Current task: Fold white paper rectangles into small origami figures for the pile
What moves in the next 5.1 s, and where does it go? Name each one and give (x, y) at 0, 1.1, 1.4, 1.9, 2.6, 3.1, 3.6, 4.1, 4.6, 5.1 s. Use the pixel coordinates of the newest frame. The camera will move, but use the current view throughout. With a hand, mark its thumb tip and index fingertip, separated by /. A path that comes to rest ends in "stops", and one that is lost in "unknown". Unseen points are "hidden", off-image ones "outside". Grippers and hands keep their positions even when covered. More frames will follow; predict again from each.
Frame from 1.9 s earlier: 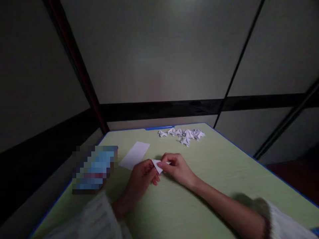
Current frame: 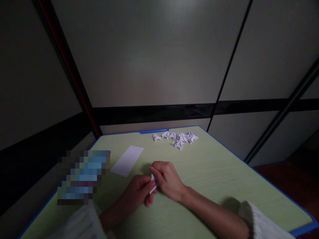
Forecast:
creased white origami paper: (153, 184) (150, 176) (155, 186) (149, 174) (144, 176) (143, 177) (146, 180) (150, 174) (146, 171) (146, 176)
left hand: (159, 182)/(155, 196) (154, 176)/(151, 188) (159, 185)/(154, 200) (153, 175)/(150, 187) (142, 166)/(139, 175) (143, 169)/(140, 175) (145, 168)/(141, 178) (148, 171)/(147, 181) (149, 172)/(141, 186) (151, 181)/(143, 189)
right hand: (151, 168)/(159, 179) (150, 166)/(155, 183) (150, 168)/(158, 180) (149, 167)/(156, 180) (147, 173)/(149, 180) (146, 177)/(148, 182) (148, 178)/(146, 177) (149, 171)/(150, 178) (141, 191)/(154, 182) (139, 200)/(150, 188)

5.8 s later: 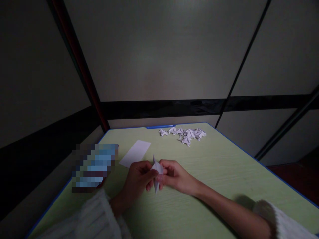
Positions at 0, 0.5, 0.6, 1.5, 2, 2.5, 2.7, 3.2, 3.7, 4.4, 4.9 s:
creased white origami paper: (157, 173) (160, 157) (160, 157) (159, 164) (159, 165) (159, 161) (159, 163) (161, 164) (161, 169) (162, 179) (169, 170)
left hand: (161, 169)/(152, 179) (152, 159)/(146, 173) (153, 159)/(150, 169) (154, 160)/(151, 168) (155, 160)/(154, 166) (157, 163)/(156, 167) (157, 164)/(156, 164) (151, 166)/(153, 166) (162, 167)/(160, 174) (163, 173)/(162, 180) (159, 171)/(158, 178)
right hand: (156, 179)/(158, 179) (166, 153)/(169, 160) (166, 153)/(170, 161) (164, 157)/(165, 163) (166, 160)/(168, 163) (165, 157)/(168, 160) (160, 166)/(164, 164) (168, 159)/(165, 159) (167, 165)/(160, 157) (163, 172)/(166, 177) (172, 162)/(176, 166)

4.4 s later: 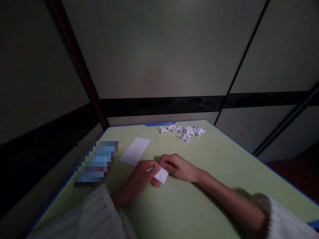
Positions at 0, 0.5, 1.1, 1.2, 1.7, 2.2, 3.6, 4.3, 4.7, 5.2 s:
creased white origami paper: (161, 174) (168, 165) (159, 169) (158, 166) (158, 157) (160, 156) (160, 172) (161, 175) (162, 177) (163, 177)
left hand: (162, 168)/(161, 175) (158, 166)/(157, 173) (156, 161)/(157, 169) (152, 158)/(153, 164) (154, 156)/(154, 153) (156, 157)/(159, 156) (165, 176)/(160, 176) (163, 176)/(158, 182) (161, 171)/(158, 183) (157, 171)/(158, 183)
right hand: (162, 167)/(165, 172) (171, 158)/(175, 161) (168, 164)/(170, 167) (174, 158)/(176, 161) (161, 161)/(163, 166) (163, 157)/(169, 160) (160, 172)/(162, 170) (158, 179)/(164, 177) (160, 178)/(163, 178) (160, 181)/(165, 177)

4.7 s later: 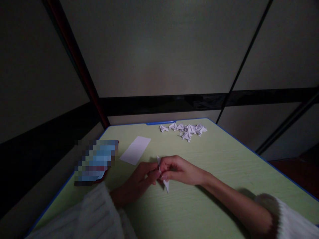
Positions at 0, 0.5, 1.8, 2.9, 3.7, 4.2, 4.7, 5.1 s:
creased white origami paper: (163, 177) (164, 177) (166, 186) (165, 179) (162, 177) (152, 149) (166, 169) (164, 173)
left hand: (162, 170)/(159, 183) (157, 171)/(159, 183) (167, 185)/(165, 188) (162, 175)/(162, 188) (164, 179)/(161, 184) (141, 148)/(142, 148) (151, 157)/(151, 159) (160, 163)/(156, 158)
right hand: (161, 178)/(164, 178) (161, 181)/(166, 177) (159, 181)/(167, 183) (162, 170)/(168, 179) (161, 180)/(164, 179) (163, 162)/(166, 165) (164, 157)/(164, 157) (160, 161)/(162, 165)

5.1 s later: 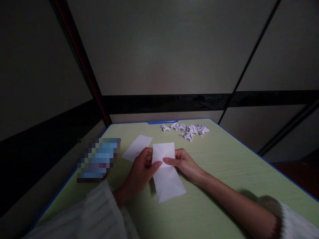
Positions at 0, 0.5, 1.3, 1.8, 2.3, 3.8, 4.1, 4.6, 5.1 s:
creased white origami paper: (166, 173) (162, 172) (167, 176) (161, 172) (163, 178) (161, 182) (160, 179) (166, 180) (158, 160)
left hand: (162, 163)/(158, 157) (155, 159)/(162, 158) (159, 157)/(161, 161) (158, 161)/(159, 156) (159, 168)/(163, 165) (162, 162)/(158, 170) (161, 160)/(155, 168) (165, 168)/(162, 172) (154, 153)/(154, 156)
right hand: (163, 161)/(164, 165) (164, 154)/(163, 159) (162, 161)/(167, 166) (171, 153)/(164, 152) (164, 160)/(166, 164) (163, 164)/(167, 167) (161, 164)/(166, 169) (161, 165)/(168, 169) (162, 165)/(168, 160)

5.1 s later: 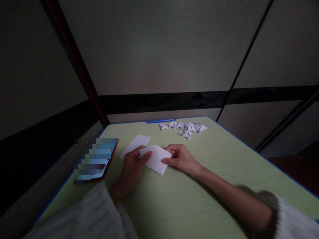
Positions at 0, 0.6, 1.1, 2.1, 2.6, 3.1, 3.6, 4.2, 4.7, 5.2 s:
creased white origami paper: (156, 159) (163, 162) (161, 162) (161, 166) (160, 166) (160, 159) (161, 163) (159, 164) stops
left hand: (153, 152)/(152, 155) (162, 162)/(158, 169) (154, 157)/(155, 155) (158, 158)/(158, 166) (155, 155)/(152, 164) (157, 156)/(154, 160) (157, 156)/(157, 161) (154, 154)/(154, 162) (157, 159)/(157, 167) (155, 157)/(156, 166)
right hand: (161, 164)/(167, 159) (161, 161)/(166, 162) (164, 158)/(163, 160) (169, 160)/(161, 158) (166, 161)/(158, 158) (161, 162)/(158, 148) (168, 163)/(156, 160) (165, 159)/(160, 159) (163, 161)/(160, 163) (162, 158)/(159, 161)

